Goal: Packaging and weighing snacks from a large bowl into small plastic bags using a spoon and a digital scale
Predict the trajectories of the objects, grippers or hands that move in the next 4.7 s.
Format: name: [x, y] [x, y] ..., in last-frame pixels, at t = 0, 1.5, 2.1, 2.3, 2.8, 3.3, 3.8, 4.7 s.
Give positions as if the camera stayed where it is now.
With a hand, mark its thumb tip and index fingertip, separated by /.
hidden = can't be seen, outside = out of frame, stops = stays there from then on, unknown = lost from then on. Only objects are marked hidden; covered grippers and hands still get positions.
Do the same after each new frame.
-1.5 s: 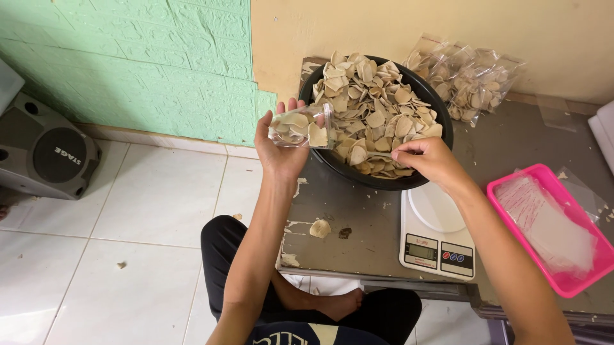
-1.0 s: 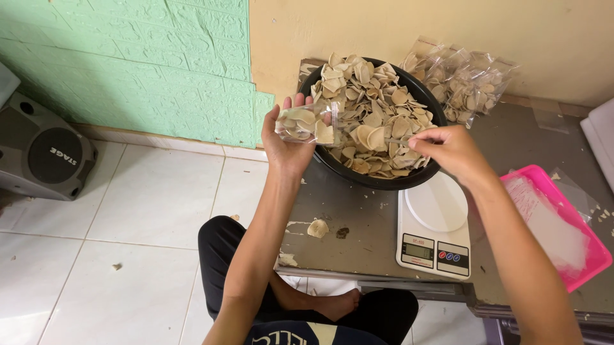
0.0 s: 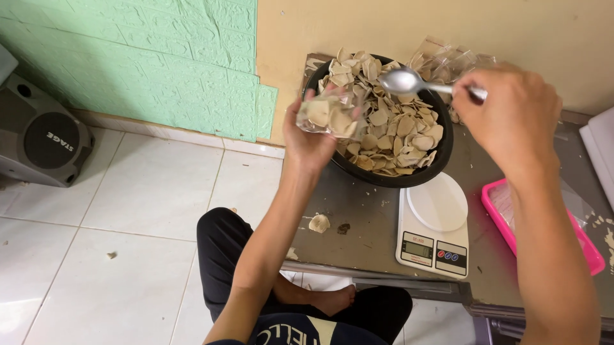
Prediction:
small clear plastic bag of chips: [331, 115] [310, 126] [314, 125] [312, 122] [355, 123] [340, 121] [345, 163] [333, 183]
metal spoon: [428, 86] [384, 155] [384, 147] [400, 132] [386, 107] [401, 149] [395, 147] [395, 147]
left hand: [302, 98]/[313, 89] [285, 108]/[294, 98] [289, 107]/[297, 98] [286, 104]/[294, 97] [329, 104]/[341, 101] [297, 114]/[316, 91] [325, 167]/[319, 138] [298, 187]/[310, 172]
right hand: [464, 87]/[459, 96] [398, 157]/[398, 157] [399, 148]/[396, 145] [420, 137]/[415, 130] [410, 104]/[406, 110] [424, 152]/[422, 152] [381, 177]/[375, 175] [364, 206]/[357, 195]

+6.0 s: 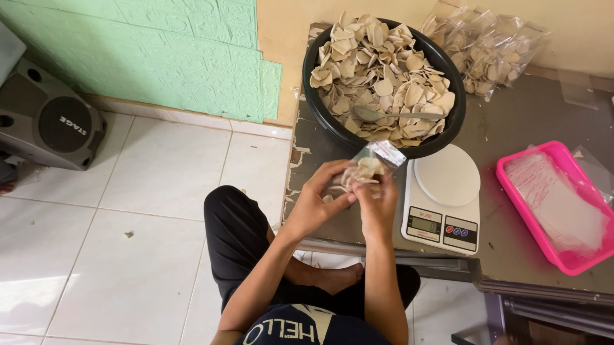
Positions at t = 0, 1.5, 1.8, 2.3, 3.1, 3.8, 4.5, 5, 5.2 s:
small clear plastic bag of chips: [366, 171] [469, 178] [455, 175] [449, 179] stops
metal spoon: [395, 115] [395, 115] [395, 115] [395, 115] [395, 115] [412, 96] [404, 110] [404, 123] [405, 124]
left hand: [359, 201]/[355, 166] [307, 161]/[297, 145] [309, 160]/[302, 146] [306, 164]/[312, 159] [312, 165]/[320, 161] [307, 163]/[315, 160] stops
right hand: [350, 186]/[362, 164] [489, 171]/[492, 169] [473, 167]/[477, 163] [525, 215]/[524, 210] [508, 154]/[507, 148] [425, 98]/[414, 90] [416, 107]/[416, 112] [417, 128]/[415, 126] [415, 127]/[412, 124]

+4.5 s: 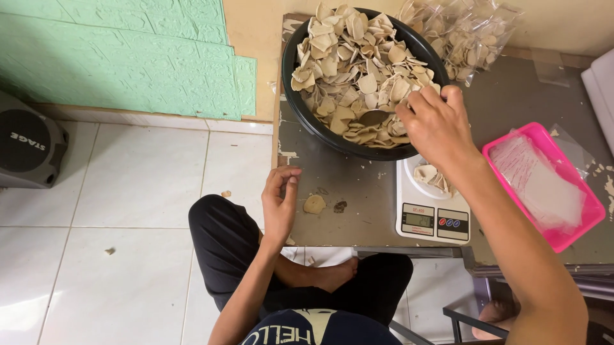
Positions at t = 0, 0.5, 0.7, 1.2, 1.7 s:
metal spoon: [391, 114] [392, 126] [393, 127] [381, 114] [422, 105]
right hand: [403, 110]/[403, 114] [404, 130]/[402, 127] [403, 129]/[399, 125] [366, 115]/[389, 127] [423, 100]/[436, 117]

